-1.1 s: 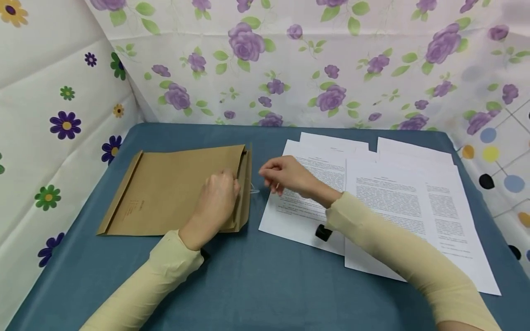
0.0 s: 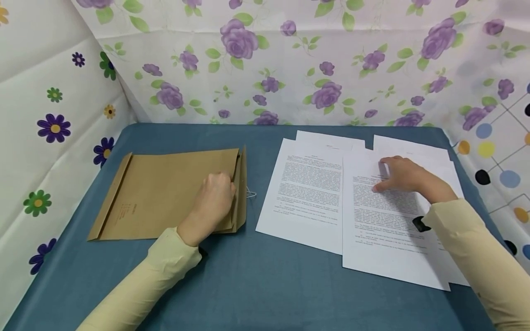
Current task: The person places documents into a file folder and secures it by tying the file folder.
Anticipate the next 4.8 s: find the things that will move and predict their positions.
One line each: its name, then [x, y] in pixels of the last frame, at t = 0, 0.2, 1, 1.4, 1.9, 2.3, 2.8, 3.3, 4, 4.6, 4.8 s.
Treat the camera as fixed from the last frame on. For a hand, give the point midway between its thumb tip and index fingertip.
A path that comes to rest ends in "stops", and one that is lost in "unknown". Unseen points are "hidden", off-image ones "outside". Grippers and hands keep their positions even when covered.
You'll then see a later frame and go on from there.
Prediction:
printed white sheet: [389, 213] [388, 212] [386, 207] [391, 201] [407, 178] [379, 146] [316, 126] [298, 148] [286, 177] [261, 181] [252, 183]
right hand: [371, 176] [372, 176] [384, 163] [403, 158] [430, 139] [424, 117] [366, 117] [344, 135] [323, 170] [296, 175] [282, 175]

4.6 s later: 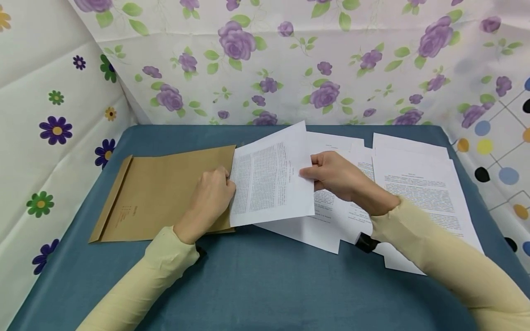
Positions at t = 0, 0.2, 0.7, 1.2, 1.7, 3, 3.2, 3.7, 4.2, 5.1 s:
printed white sheet: [259, 180] [251, 182] [245, 182] [243, 181] [242, 187] [241, 195] [241, 195] hidden hidden hidden
printed white sheet: [313, 222] [313, 222] [313, 222] [313, 222] [313, 222] [313, 222] [313, 222] [313, 222] [313, 222] [303, 190]
right hand: [295, 175] [281, 175] [261, 176] [252, 179] [254, 190] [237, 189] [238, 190] [236, 193] [280, 167] [312, 158]

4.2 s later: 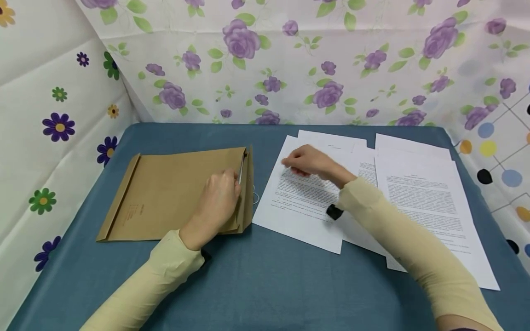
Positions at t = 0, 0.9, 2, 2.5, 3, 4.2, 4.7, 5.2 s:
printed white sheet: [307, 190] [306, 190] [306, 186] [307, 187] [317, 180] [304, 123] [296, 151] [290, 176]
right hand: [282, 167] [315, 158] [314, 157] [320, 152] [343, 147] [347, 117] [335, 139] [328, 151]

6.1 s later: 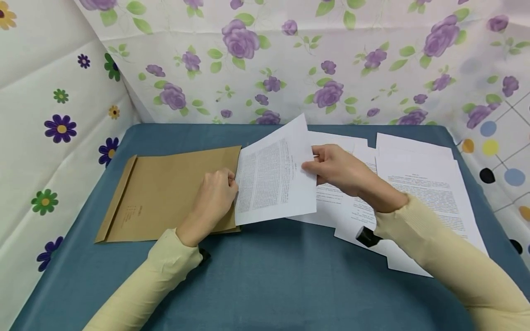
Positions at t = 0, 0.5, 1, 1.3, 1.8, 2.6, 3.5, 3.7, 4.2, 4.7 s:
printed white sheet: [263, 178] [256, 180] [252, 182] [248, 183] [247, 183] [245, 185] [246, 189] [245, 192] [244, 179] [245, 179]
right hand: [296, 164] [290, 168] [292, 166] [278, 170] [274, 179] [258, 184] [252, 192] [253, 195] [243, 194] [243, 198]

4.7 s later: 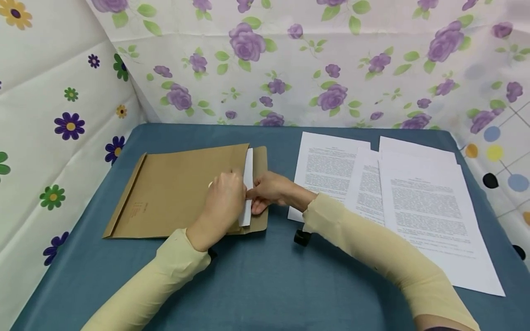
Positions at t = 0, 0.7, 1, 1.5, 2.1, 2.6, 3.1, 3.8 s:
right hand: [246, 198] [237, 199] [238, 200] [269, 194] [372, 174] [404, 176] [401, 179] [412, 179]

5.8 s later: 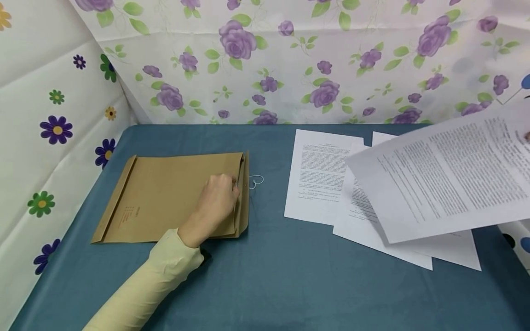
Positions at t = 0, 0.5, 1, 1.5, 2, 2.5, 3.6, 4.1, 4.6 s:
printed white sheet: hidden hidden [351, 147] [319, 138] [303, 156] [295, 182] [258, 187] [249, 188] [246, 188]

